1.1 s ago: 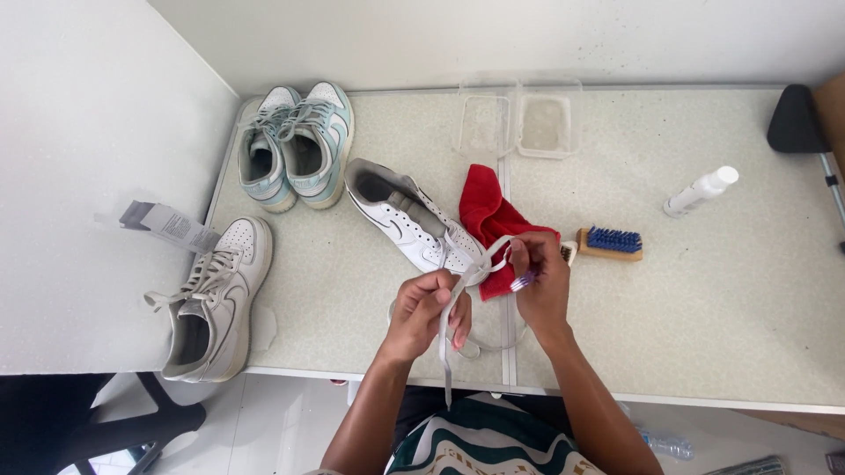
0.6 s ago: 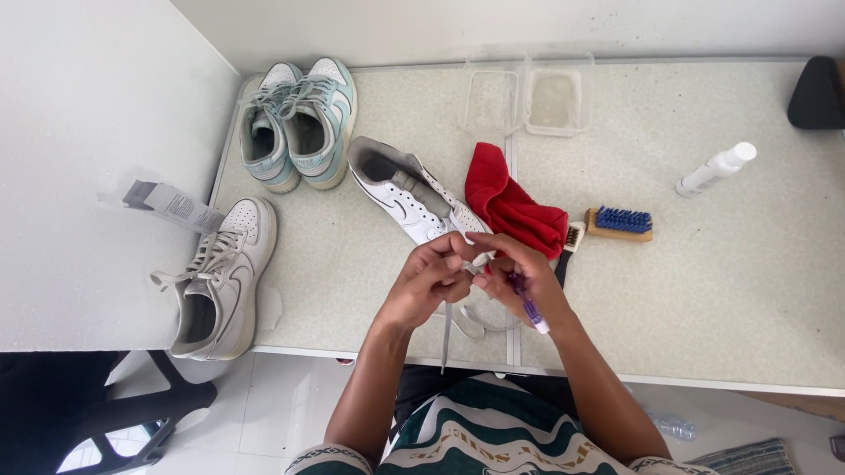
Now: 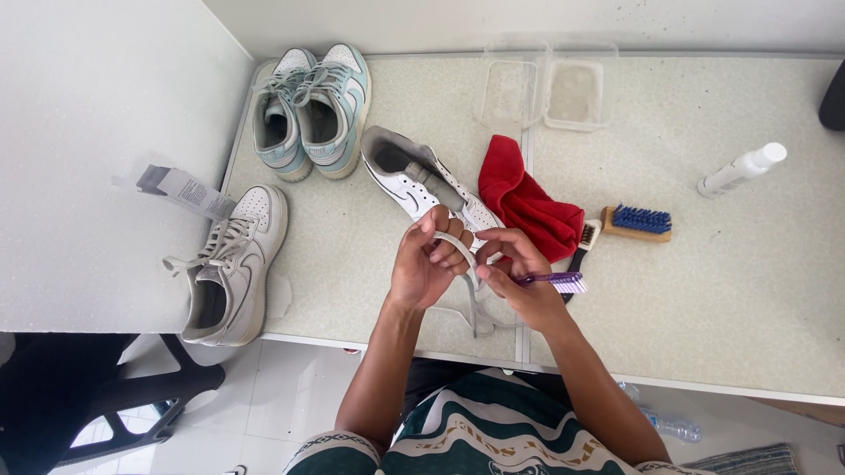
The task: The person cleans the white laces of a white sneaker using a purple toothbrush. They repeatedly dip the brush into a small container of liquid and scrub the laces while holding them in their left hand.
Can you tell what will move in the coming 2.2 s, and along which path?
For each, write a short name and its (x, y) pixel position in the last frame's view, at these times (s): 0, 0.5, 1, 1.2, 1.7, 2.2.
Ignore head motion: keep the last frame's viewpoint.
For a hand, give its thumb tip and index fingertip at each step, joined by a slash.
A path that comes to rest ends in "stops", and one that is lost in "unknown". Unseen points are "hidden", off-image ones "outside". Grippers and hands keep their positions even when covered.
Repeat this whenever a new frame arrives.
white shoelace: (469, 261) (475, 254) (472, 256) (476, 265) (482, 282) (474, 274)
purple toothbrush: (548, 278) (563, 289) (531, 291) (505, 250) (498, 264) (499, 271)
left hand: (432, 222)/(430, 241) (433, 216)/(424, 254) (434, 216)/(429, 247) (455, 234)/(451, 270) (468, 256)/(495, 276) (454, 244)/(469, 278)
right hand: (479, 270)/(480, 237) (486, 276)/(494, 232) (488, 272)/(496, 231) (556, 269)/(501, 251) (521, 258)/(500, 268) (520, 265)/(503, 279)

